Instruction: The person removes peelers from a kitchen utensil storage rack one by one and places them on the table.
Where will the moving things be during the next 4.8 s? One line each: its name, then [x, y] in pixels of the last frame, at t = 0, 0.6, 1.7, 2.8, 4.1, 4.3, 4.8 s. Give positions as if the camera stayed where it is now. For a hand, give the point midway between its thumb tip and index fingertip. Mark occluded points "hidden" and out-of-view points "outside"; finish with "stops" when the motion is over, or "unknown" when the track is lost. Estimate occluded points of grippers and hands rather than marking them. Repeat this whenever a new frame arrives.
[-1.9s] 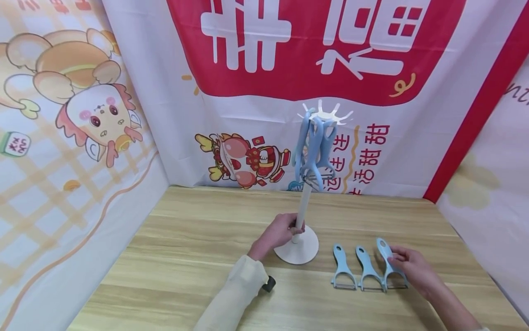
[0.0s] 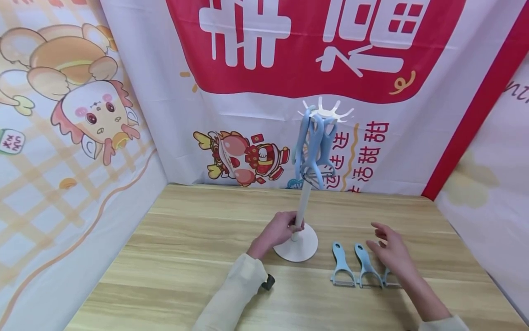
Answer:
light blue Y-peeler: [313, 150] [313, 150] [313, 150] [313, 150] [310, 151] [309, 149] [300, 142]
left hand: [298, 227] [299, 226] [283, 224] [290, 190] [312, 150] [312, 147] [305, 143]
right hand: [365, 232] [328, 213] [292, 209] stops

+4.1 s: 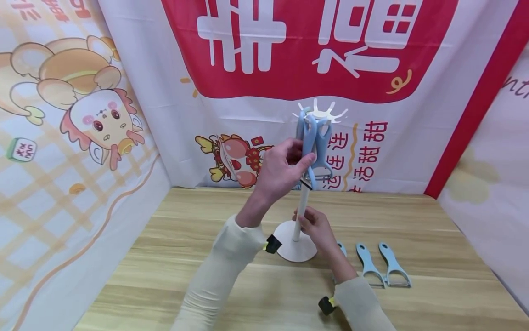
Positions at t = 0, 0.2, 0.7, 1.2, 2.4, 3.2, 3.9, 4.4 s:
light blue Y-peeler: [308, 152] [307, 150] [298, 143] [290, 145] [268, 180] [262, 212] [257, 225] [255, 235]
left hand: [308, 151] [307, 148] [300, 144] [291, 145] [269, 182] [263, 213] [256, 228] [255, 236]

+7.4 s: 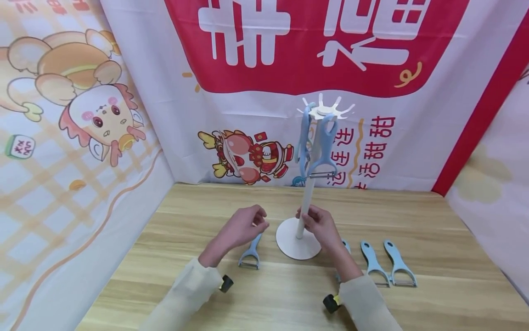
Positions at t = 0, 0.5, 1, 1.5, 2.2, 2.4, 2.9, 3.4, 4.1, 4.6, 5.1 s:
light blue Y-peeler: [326, 147] [326, 147] [326, 147] [328, 150] [329, 147] [329, 143] [326, 155] [304, 166] [262, 191] [250, 204] [241, 221]
left hand: [264, 221] [288, 194] [314, 157] [329, 152] [331, 147] [332, 146] [326, 155] [305, 167] [264, 189] [250, 203] [240, 220]

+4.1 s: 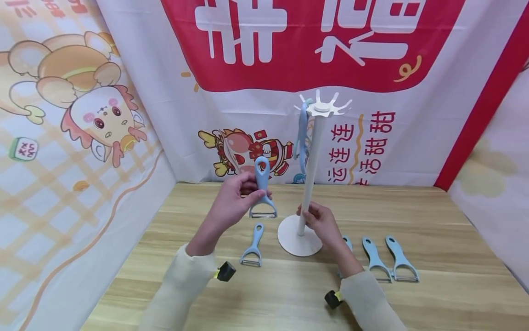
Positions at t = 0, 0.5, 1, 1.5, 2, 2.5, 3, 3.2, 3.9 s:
light blue Y-peeler: [262, 188] [250, 202] [241, 219] [237, 232] [234, 238] [234, 239] [232, 242] [232, 242] [232, 252]
left hand: [262, 187] [250, 201] [241, 218] [236, 230] [232, 235] [232, 238] [231, 239] [231, 239] [239, 226]

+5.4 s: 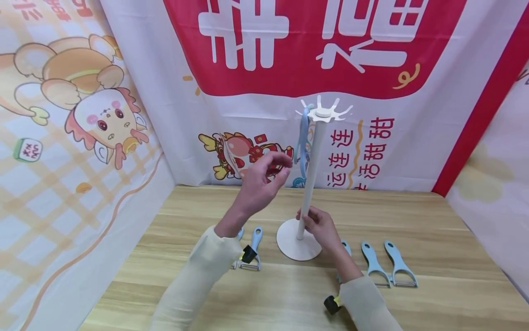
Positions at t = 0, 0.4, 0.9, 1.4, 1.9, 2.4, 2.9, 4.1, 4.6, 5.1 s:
light blue Y-peeler: [303, 143] [303, 143] [304, 142] [301, 143] [297, 142] [293, 145] [291, 149] [281, 171] [274, 181] [268, 188]
left hand: [286, 164] [292, 149] [302, 145] [302, 146] [298, 144] [293, 145] [291, 153] [280, 175] [275, 185] [267, 192]

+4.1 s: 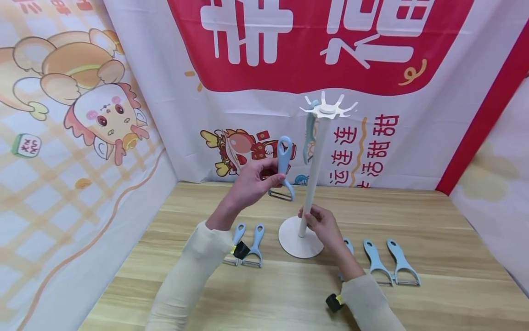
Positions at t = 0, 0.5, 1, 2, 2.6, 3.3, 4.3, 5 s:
light blue Y-peeler: [283, 169] [276, 178] [270, 186] [254, 202] [247, 208] [238, 217] [219, 226] [214, 236]
left hand: [282, 173] [277, 183] [269, 190] [254, 205] [246, 212] [237, 221] [218, 229] [213, 238]

